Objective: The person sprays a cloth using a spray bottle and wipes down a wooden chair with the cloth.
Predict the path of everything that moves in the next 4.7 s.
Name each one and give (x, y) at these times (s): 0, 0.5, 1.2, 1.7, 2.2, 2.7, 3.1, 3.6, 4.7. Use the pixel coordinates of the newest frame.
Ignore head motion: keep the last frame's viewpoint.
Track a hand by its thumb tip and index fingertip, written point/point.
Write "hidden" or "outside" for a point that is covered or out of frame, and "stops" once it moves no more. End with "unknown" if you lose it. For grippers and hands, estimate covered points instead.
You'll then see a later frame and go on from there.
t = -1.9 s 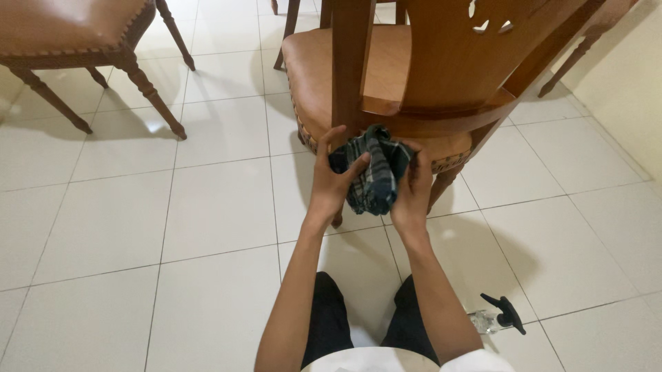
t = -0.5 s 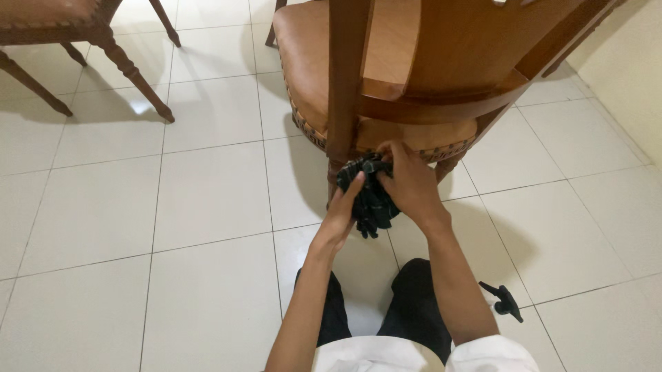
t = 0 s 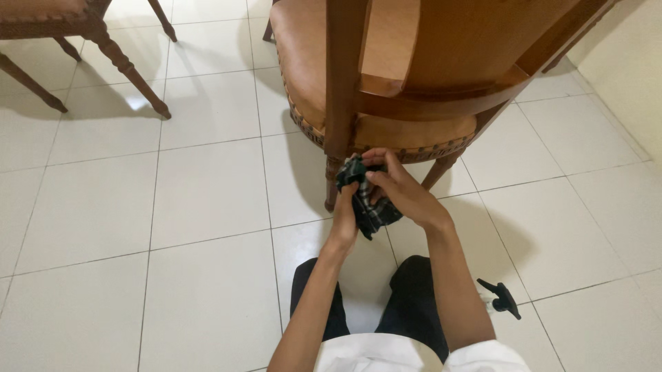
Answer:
dark green plaid cloth: (367, 196) (386, 170) outside outside outside outside outside outside outside
left hand: (350, 183)/(369, 182) (356, 174)/(384, 146) outside outside outside outside outside outside (384, 16)/outside
right hand: (374, 175)/(369, 160) (401, 180)/(393, 150) outside outside outside outside outside outside outside

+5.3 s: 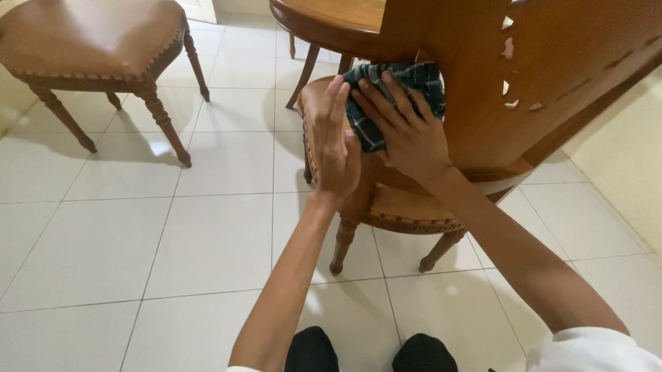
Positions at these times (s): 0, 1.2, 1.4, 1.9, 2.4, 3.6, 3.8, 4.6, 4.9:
dark green plaid cloth: (395, 101) (370, 142) (374, 145) (365, 196) (357, 218) (362, 197) (364, 190) (381, 110) (389, 74)
left hand: (350, 128)/(343, 83) (405, 143)/(370, 114) (397, 149)/(368, 123) (373, 203)/(350, 177) (366, 225)/(348, 203) (369, 202)/(352, 178) (368, 191)/(352, 162) (394, 109)/(371, 70) (404, 71)/(380, 24)
right hand: (365, 127)/(358, 89) (427, 150)/(452, 122) (429, 157)/(442, 128) (413, 172)/(403, 149) (395, 191)/(391, 172) (389, 196)/(391, 171) (391, 198)/(392, 169) (377, 192)/(388, 169) (377, 189)/(384, 166)

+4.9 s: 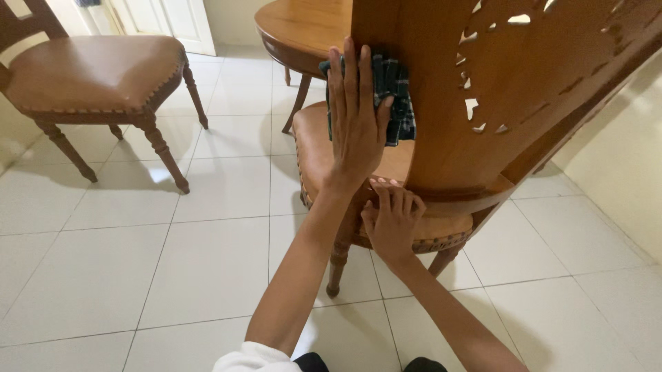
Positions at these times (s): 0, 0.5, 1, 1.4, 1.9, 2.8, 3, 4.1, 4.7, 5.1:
dark green plaid cloth: (372, 96) (372, 110) (314, 305) (295, 345) outside outside (374, 371) (332, 355) outside outside
left hand: (386, 93)/(361, 53) (369, 100)/(343, 76) (311, 282)/(299, 272) (292, 347)/(281, 330) outside/(308, 368) outside outside (324, 366)/(311, 341) outside/(400, 362) outside
right hand: (368, 205)/(375, 183) (373, 208)/(381, 186) (315, 309)/(324, 283) (296, 343)/(305, 323) (318, 371)/(305, 344) (389, 367)/(373, 345) (389, 364)/(372, 342) (350, 362)/(348, 344) outside/(417, 355) outside

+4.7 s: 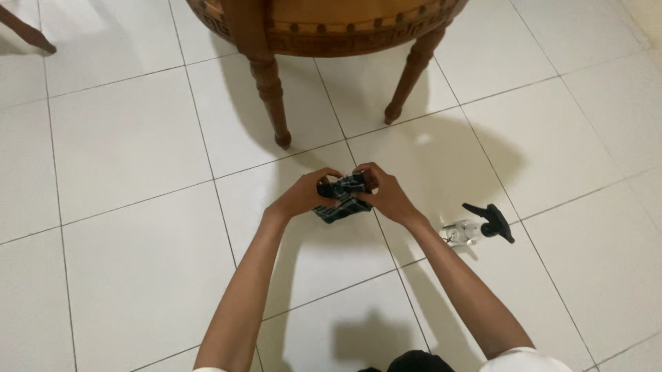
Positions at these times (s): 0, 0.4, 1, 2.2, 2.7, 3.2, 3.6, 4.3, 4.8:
dark green plaid cloth: (342, 196) (364, 202) (368, 205) (485, 191) (532, 131) (577, 38) outside outside outside
clear spray bottle with black trigger: (475, 229) (475, 229) (480, 229) (578, 226) (660, 156) outside outside hidden hidden
left hand: (337, 203)/(337, 182) (366, 207)/(359, 194) (372, 194)/(377, 160) (509, 263)/(483, 215) (547, 216)/(531, 153) (573, 57)/outside outside outside outside
right hand: (354, 194)/(356, 172) (476, 190)/(490, 173) (484, 214)/(486, 212) (556, 202)/(546, 166) (627, 143)/(598, 106) outside outside outside outside

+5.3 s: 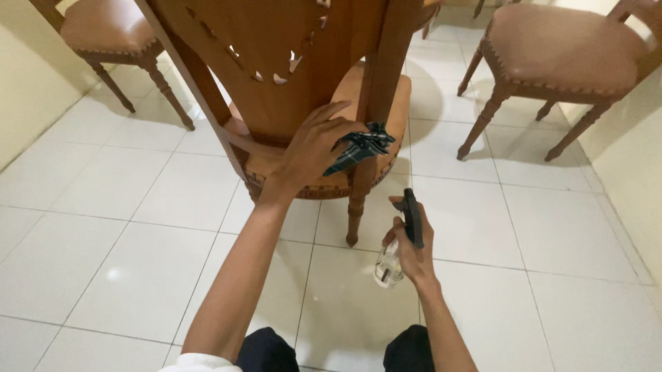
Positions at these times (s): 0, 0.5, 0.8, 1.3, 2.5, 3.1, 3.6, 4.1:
dark green plaid cloth: (360, 148) (357, 208) (357, 230) (362, 250) (362, 278) (369, 278) (379, 257) (394, 198)
clear spray bottle with black trigger: (398, 246) (421, 283) (430, 304) (426, 304) (432, 307) (432, 307) (432, 307) hidden
left hand: (350, 143)/(365, 129) (346, 196)/(346, 178) (352, 213)/(353, 203) (352, 243)/(347, 231) (353, 257)/(358, 246) (365, 267)/(365, 247) (360, 236)/(370, 214) (341, 174)/(348, 162)
right hand: (400, 220)/(397, 205) (417, 269)/(425, 271) (429, 287)/(442, 290) (428, 296)/(434, 291) (358, 275)/(363, 261) (369, 260)/(381, 249) (367, 277)/(387, 239) (411, 193)/(391, 181)

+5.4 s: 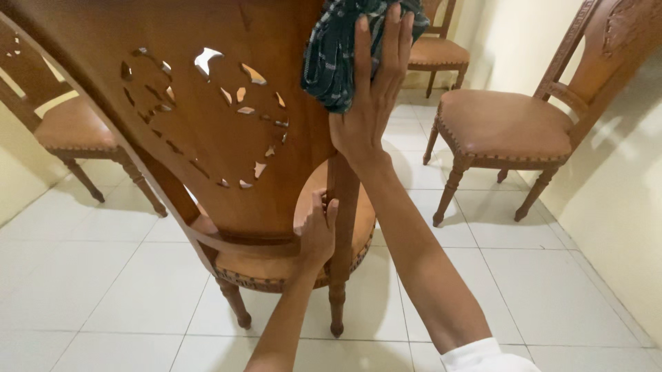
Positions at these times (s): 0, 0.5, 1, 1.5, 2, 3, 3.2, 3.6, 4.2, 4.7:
dark green plaid cloth: (357, 50) (351, 44) (357, 40) (356, 44) (352, 85) (348, 33) (351, 43) (349, 64) (362, 43) (359, 47)
left hand: (335, 200)/(329, 193) (336, 202)/(329, 194) (330, 197)/(324, 191) (309, 102)/(326, 67) (322, 127)/(327, 96) (339, 78)/(364, 28) (338, 88)/(357, 44) (336, 108)/(353, 66) (336, 90)/(362, 45) (335, 96)/(348, 52)
right hand: (331, 66)/(365, 24) (325, 69)/(360, 19) (342, 65)/(370, 25) (324, 70)/(358, 29) (328, 109)/(349, 69) (320, 84)/(352, 33) (323, 89)/(351, 44) (321, 109)/(348, 70) (328, 95)/(353, 49) (326, 96)/(342, 55)

